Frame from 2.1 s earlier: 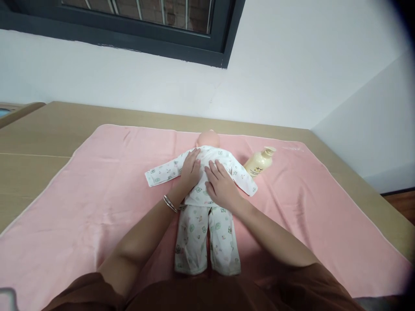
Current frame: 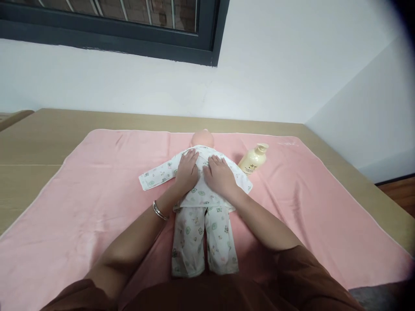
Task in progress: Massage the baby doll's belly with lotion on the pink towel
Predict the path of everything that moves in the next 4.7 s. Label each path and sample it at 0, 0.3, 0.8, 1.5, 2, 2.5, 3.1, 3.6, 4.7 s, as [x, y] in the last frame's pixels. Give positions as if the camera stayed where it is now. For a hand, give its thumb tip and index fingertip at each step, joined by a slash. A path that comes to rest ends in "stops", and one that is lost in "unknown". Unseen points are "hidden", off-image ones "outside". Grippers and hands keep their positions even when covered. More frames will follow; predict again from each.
left hand: [193, 166]/[200, 154] [198, 173]/[204, 159] [195, 160]/[197, 151] [198, 164]/[198, 153] [200, 166]/[198, 155] [198, 160]/[196, 150] [198, 165]/[198, 157] [197, 160]/[195, 150] [198, 159]/[198, 152]

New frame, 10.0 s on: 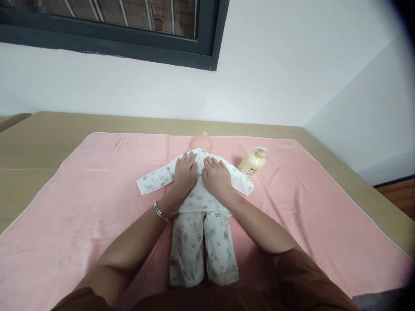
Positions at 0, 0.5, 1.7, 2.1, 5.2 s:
left hand: [194, 163]/[197, 155] [196, 164]/[194, 154] [195, 164]/[195, 156] [197, 165]/[197, 157] [198, 174]/[203, 159]
right hand: [205, 168]/[203, 159] [207, 162]/[210, 150] [175, 218]/[158, 200] [166, 219]/[152, 209] [197, 175]/[193, 153]

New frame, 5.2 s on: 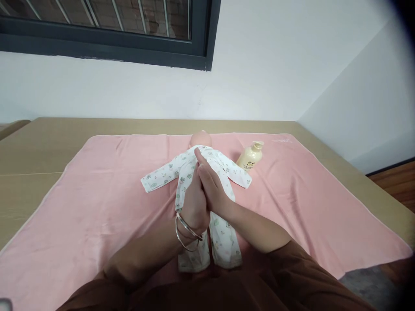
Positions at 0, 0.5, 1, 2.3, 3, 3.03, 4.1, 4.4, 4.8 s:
right hand: [200, 167]/[194, 148] [194, 190]/[186, 159] [207, 185]/[204, 148] [201, 162]/[196, 154] [206, 159]/[208, 150] [206, 161]/[209, 152] [203, 161]/[205, 151] stops

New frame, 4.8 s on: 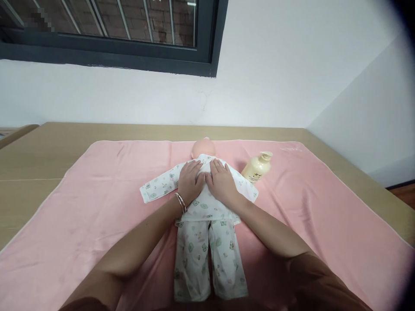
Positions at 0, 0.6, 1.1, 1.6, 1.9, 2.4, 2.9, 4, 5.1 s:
right hand: [207, 174]/[211, 162] [208, 171]/[212, 160] [214, 167]/[208, 161] [211, 170]/[209, 164] [209, 171]/[207, 163] [207, 179]/[210, 166] [209, 169]/[211, 160] [211, 170]/[214, 161] [207, 179]/[202, 167]

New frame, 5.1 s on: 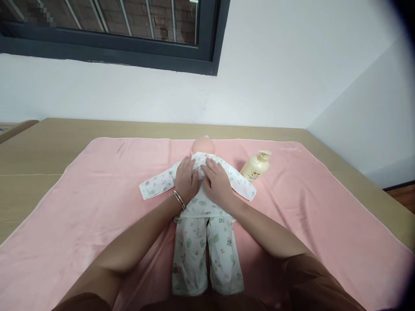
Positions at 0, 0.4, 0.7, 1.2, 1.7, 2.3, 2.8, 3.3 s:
left hand: [196, 170]/[196, 160] [197, 170]/[199, 164] [199, 175]/[200, 165] [194, 175]/[199, 165] [194, 173]/[199, 164] [260, 144]/[261, 146] [251, 148]/[255, 148] [238, 157]/[250, 158]
right hand: [206, 176]/[201, 166] [207, 175]/[204, 162] [204, 177]/[201, 166] [205, 179]/[201, 168] [251, 206]/[241, 195] [269, 162]/[269, 144] [262, 160]/[260, 147] [238, 167]/[241, 153]

